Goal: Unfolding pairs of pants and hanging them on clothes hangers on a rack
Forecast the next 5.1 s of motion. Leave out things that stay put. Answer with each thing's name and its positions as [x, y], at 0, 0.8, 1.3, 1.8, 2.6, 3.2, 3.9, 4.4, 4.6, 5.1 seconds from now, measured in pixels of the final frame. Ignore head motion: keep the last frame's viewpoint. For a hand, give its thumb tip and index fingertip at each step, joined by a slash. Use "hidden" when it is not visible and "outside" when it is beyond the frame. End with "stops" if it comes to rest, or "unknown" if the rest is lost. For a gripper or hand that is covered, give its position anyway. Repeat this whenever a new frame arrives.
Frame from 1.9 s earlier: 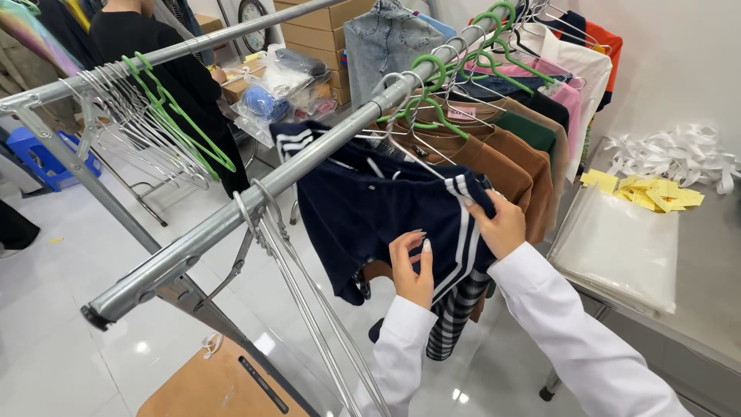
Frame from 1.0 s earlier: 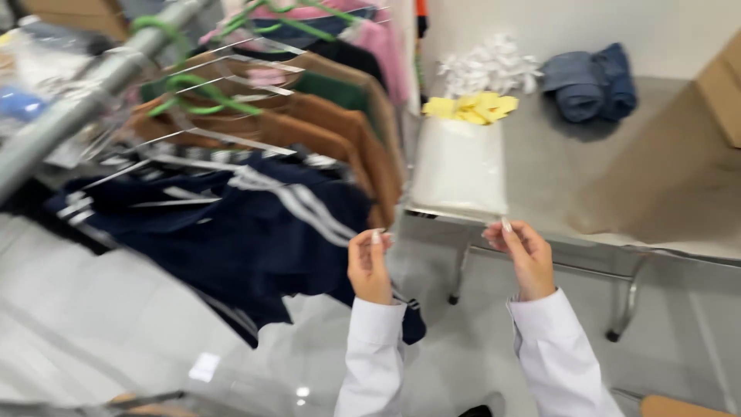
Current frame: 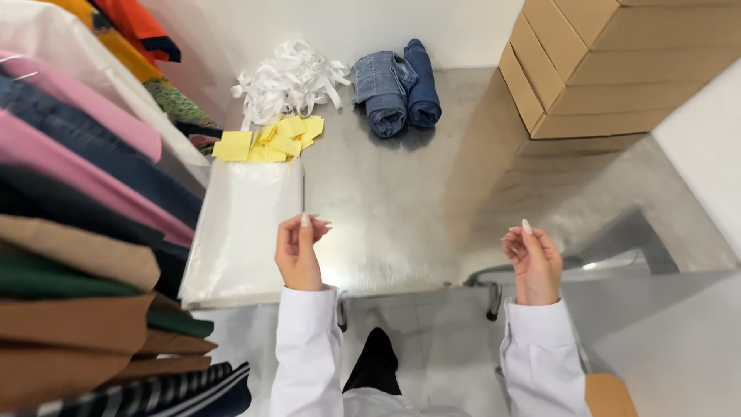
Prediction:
dark blue jeans: [421, 85] [421, 85] [421, 83] [430, 96] [437, 212] [441, 233] [418, 260] [384, 341] [392, 359] outside
left hand: [305, 218]/[309, 216] [353, 127]/[356, 129] [355, 135]/[360, 137] [366, 136]/[370, 137] [408, 228]/[384, 233] [394, 235]/[374, 251] [365, 299]/[331, 289] [283, 376]/[240, 365] [311, 372]/[298, 362] outside/[326, 405]
right hand: [528, 229]/[519, 229] [432, 122]/[450, 129] [436, 105]/[436, 134] [439, 116]/[457, 130] [453, 237]/[487, 226] [482, 267]/[471, 271] [437, 246]/[464, 197] [428, 304]/[451, 282] [427, 347]/[423, 326] outside/[402, 389]

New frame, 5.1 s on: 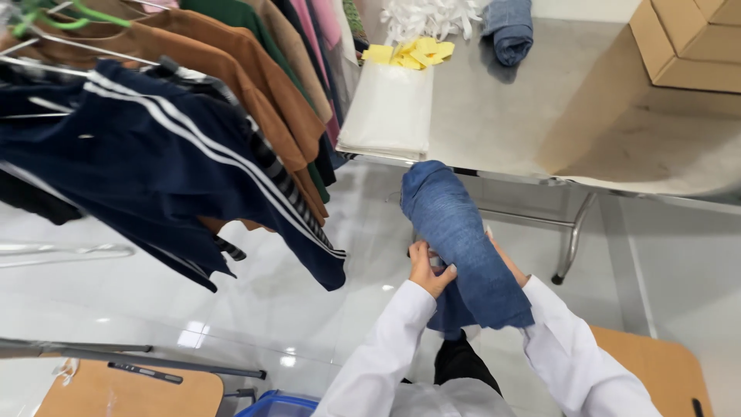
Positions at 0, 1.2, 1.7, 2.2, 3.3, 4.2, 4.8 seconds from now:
dark blue jeans: [465, 249] [461, 252] [452, 255] [441, 243] [406, 288] [450, 304] [385, 332]
left hand: [459, 268]/[433, 241] [438, 247]/[424, 242] [439, 229]/[428, 234] [413, 236]/[407, 220] [414, 254]/[382, 241] [333, 273]/[327, 271] [261, 304]/[255, 304]
right hand: [511, 236]/[505, 227] [486, 222]/[477, 214] [472, 215]/[462, 208] [466, 214]/[443, 211] [437, 239]/[448, 234] [546, 231]/[546, 227] [456, 226]/[444, 236]

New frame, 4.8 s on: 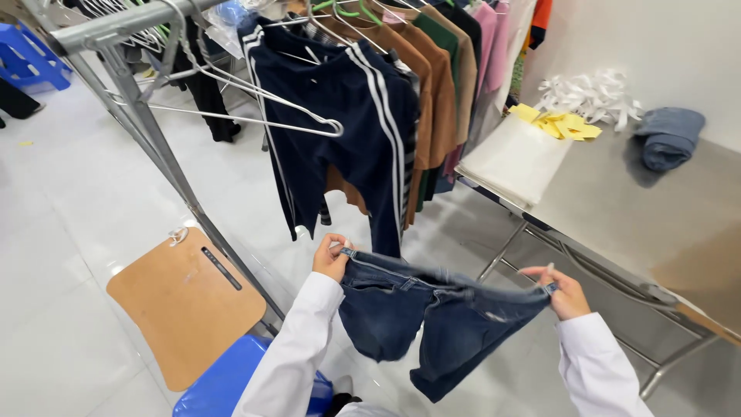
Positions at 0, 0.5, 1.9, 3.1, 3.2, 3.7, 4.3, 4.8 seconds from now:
dark blue jeans: [434, 319] [345, 250] [311, 212] [439, 293] [446, 298] [472, 326] [491, 310] [501, 325]
silver wire hanger: [237, 93] [237, 93] [270, 95] [434, 211] [441, 217] [476, 235] [515, 245] [520, 242]
left hand: [351, 243]/[348, 241] [317, 186]/[315, 187] [279, 134]/[285, 136] [377, 187]/[355, 175] [386, 191]/[370, 183] [416, 205]/[399, 208] [434, 204]/[422, 208] [436, 203]/[426, 215]
right hand: [541, 266]/[525, 271] [392, 166]/[383, 166] [361, 123]/[361, 149] [533, 284]/[513, 302] [540, 296]/[519, 308] [576, 326]/[542, 316] [605, 329]/[582, 352] [628, 334]/[585, 315]

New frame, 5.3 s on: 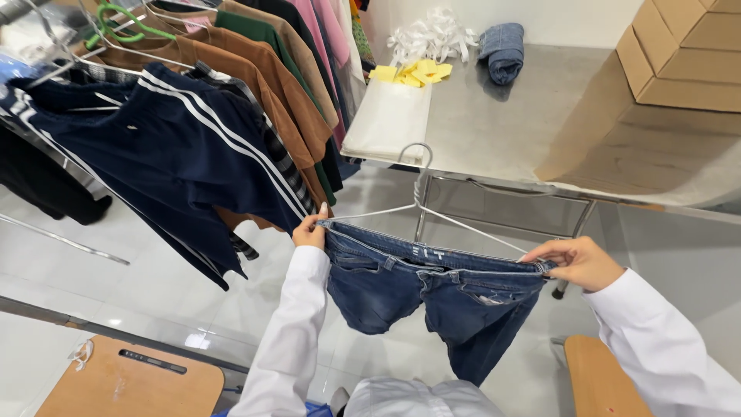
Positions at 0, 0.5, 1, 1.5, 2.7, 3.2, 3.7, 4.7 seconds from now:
dark blue jeans: [431, 295] [415, 278] [398, 273] [397, 283] [414, 292] [410, 295] [415, 296] [399, 296]
silver wire hanger: [420, 218] [417, 210] [403, 205] [409, 213] [456, 241] [465, 228] [458, 243] [448, 224]
left hand: [325, 207]/[329, 222] [312, 219]/[319, 234] [301, 219]/[298, 240] [304, 224]/[301, 244] [368, 227]/[366, 239] [338, 240]/[326, 243] [362, 241]/[352, 239] [384, 264]/[376, 250]
right hand: [545, 274]/[525, 260] [528, 243]/[530, 238] [511, 222]/[505, 229] [497, 225]/[512, 239] [451, 235]/[461, 253] [467, 221]/[477, 242] [458, 241]/[472, 259] [452, 197]/[463, 218]

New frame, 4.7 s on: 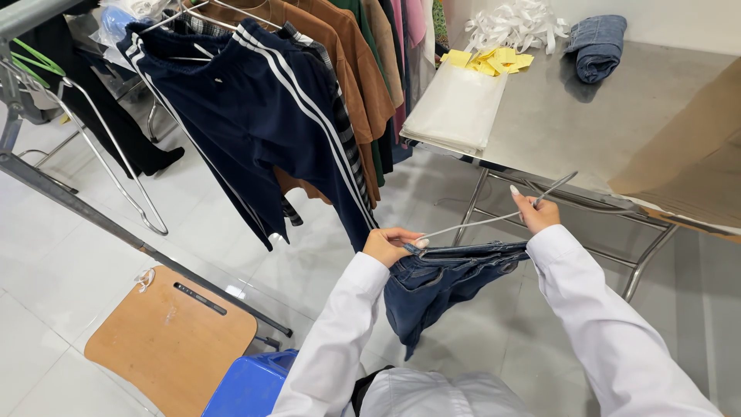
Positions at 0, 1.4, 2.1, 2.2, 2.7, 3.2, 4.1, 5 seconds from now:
dark blue jeans: [438, 284] [437, 290] [444, 294] [445, 296] [467, 298] [490, 296] [469, 292] [434, 269]
silver wire hanger: [504, 220] [499, 221] [513, 235] [519, 238] [529, 248] [528, 255] [507, 235] [393, 199]
left hand: [430, 247]/[424, 232] [431, 257]/[434, 250] [443, 263]/[433, 269] [444, 266]/[434, 270] [405, 234]/[413, 234] [437, 249]/[424, 248] [438, 222]/[435, 225] [360, 208]/[351, 193]
right hand: [511, 194]/[519, 218] [518, 186]/[509, 210] [535, 195]/[522, 227] [540, 197]/[527, 229] [533, 226]/[535, 246] [517, 230]/[519, 249] [546, 249]/[548, 245] [463, 225]/[462, 230]

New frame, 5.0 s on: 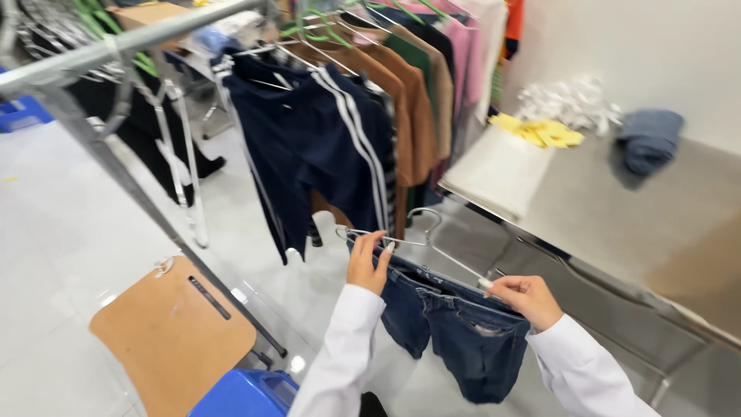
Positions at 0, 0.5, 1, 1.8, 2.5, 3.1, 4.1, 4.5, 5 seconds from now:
dark blue jeans: [446, 324] [346, 223] [293, 167] [298, 188] [298, 188] hidden hidden hidden hidden
faded blue jeans: [648, 141] [648, 141] [648, 141] [648, 141] [648, 141] [648, 141] [644, 145] [640, 155] [640, 204]
silver wire hanger: [426, 249] [325, 127] [262, 66] [264, 75] hidden hidden hidden hidden hidden
left hand: [390, 249]/[385, 233] [325, 178]/[322, 171] [303, 144]/[304, 141] [344, 171]/[348, 168] [519, 226]/[522, 226] [592, 142]/[591, 145] [599, 142]/[599, 152] [599, 159]/[599, 168] [576, 204]/[575, 210]
right hand: [489, 289]/[487, 294] [387, 172]/[381, 169] [312, 107]/[311, 107] [418, 163]/[413, 158] [663, 310]/[659, 303] outside/[720, 250] [621, 177]/[633, 191] [630, 193]/[629, 201] [625, 257]/[619, 264]

